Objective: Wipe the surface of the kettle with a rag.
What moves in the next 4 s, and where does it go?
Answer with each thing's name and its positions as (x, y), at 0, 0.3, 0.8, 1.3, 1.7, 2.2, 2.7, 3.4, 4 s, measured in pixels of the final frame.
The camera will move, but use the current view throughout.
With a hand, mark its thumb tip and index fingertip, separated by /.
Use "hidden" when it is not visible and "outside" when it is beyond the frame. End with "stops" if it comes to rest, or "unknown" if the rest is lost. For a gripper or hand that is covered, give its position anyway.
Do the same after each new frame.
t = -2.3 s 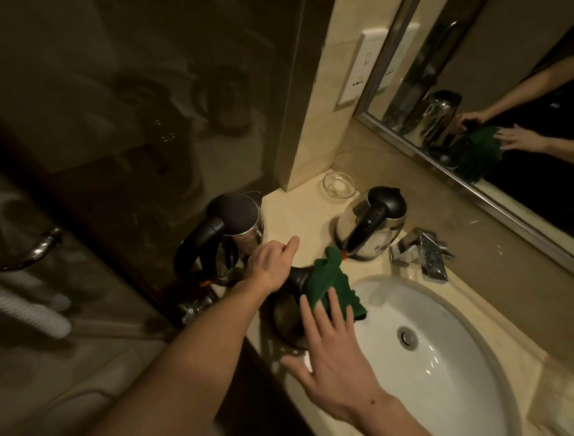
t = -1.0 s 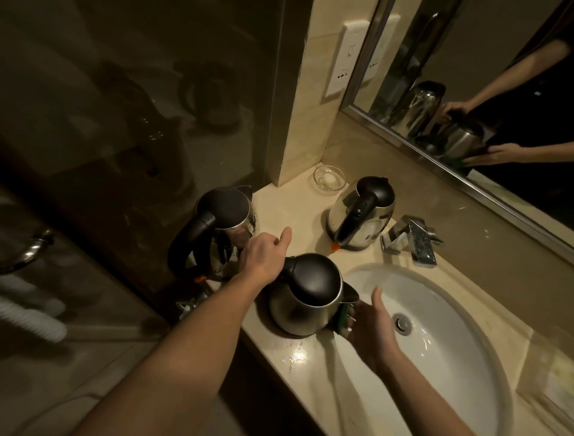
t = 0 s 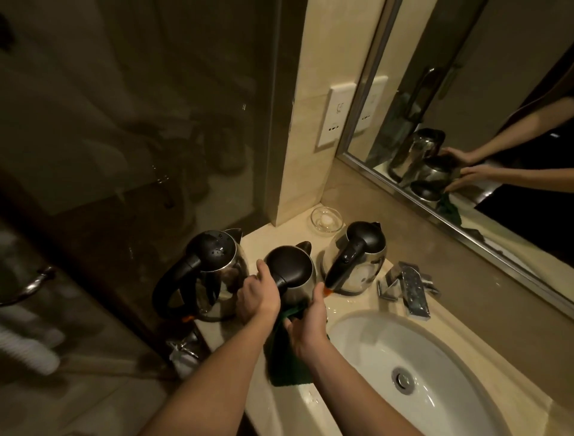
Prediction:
green rag: (285, 355) (290, 337) (294, 313) (305, 297) (301, 322) (283, 331) (233, 321) (235, 320) (239, 318)
brushed steel kettle with black lid: (291, 277) (289, 259) (289, 240) stops
left hand: (257, 259)/(259, 277) (262, 245)/(264, 263) (266, 223)/(268, 241) (282, 225)/(269, 242) (192, 227)/(186, 240) (171, 251)/(180, 276) (174, 254)/(182, 272) (173, 250)/(174, 275) (172, 246)/(181, 266)
right hand: (316, 283)/(300, 293) (315, 268)/(304, 277) (314, 248)/(303, 255) (274, 313)/(293, 294) (259, 367)/(280, 327) (230, 322)/(248, 313) (228, 262)/(211, 259) (231, 252)/(212, 249) (228, 249)/(221, 249)

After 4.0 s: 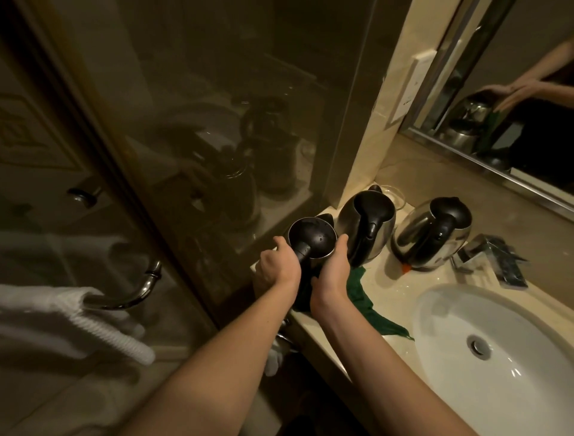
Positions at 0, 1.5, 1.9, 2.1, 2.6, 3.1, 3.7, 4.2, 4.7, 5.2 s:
green rag: (361, 301) (333, 308) (343, 306) (341, 303) (356, 300) (358, 295) (356, 289) (353, 279) (355, 280) (354, 270)
shiny steel kettle with black handle: (309, 254) (313, 257) (312, 259) (312, 260) (313, 264) stops
left hand: (274, 237)/(277, 256) (279, 227)/(274, 248) (282, 223)/(276, 245) (284, 221)/(283, 246) (291, 220)/(281, 244) (294, 218)/(279, 239) (282, 209)/(278, 239) stops
right hand: (339, 236)/(322, 236) (356, 241)/(331, 246) (369, 233)/(343, 235) (366, 235)/(342, 240) (379, 219)/(343, 231) (356, 208)/(329, 232) (308, 197)/(306, 232) (280, 217)/(290, 249) (288, 206)/(298, 240) (324, 193)/(309, 224)

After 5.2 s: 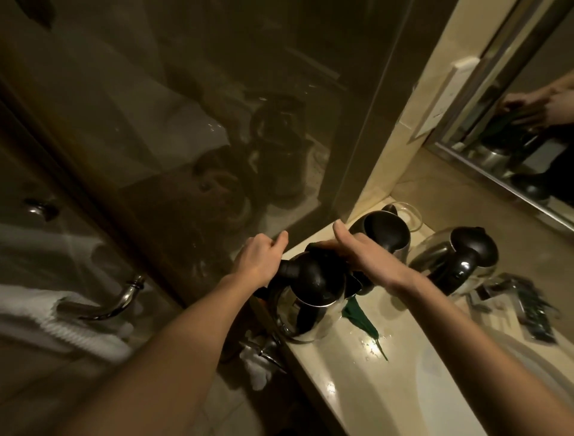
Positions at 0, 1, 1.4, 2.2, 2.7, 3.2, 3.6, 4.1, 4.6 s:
green rag: (355, 312) (326, 275) (326, 266) (370, 305) (345, 313) (358, 276) (354, 314) (348, 310) (355, 335)
shiny steel kettle with black handle: (309, 294) (291, 298) (293, 290) (306, 294) (310, 296) (298, 302) (306, 295) (312, 294) (314, 298)
left hand: (284, 230)/(275, 261) (283, 230)/(276, 259) (284, 230)/(275, 252) (276, 233)/(270, 260) (277, 241)/(274, 267) (279, 243)/(274, 264) (276, 244)/(269, 260) (276, 248)/(269, 262) (276, 256)/(275, 268)
right hand: (329, 220)/(310, 248) (270, 335)/(295, 286) (283, 311)/(318, 266) (450, 308)/(406, 294) (368, 298)/(352, 286) (312, 257)/(317, 245) (304, 314)/(338, 290) (359, 296)/(343, 277) (404, 321)/(392, 317)

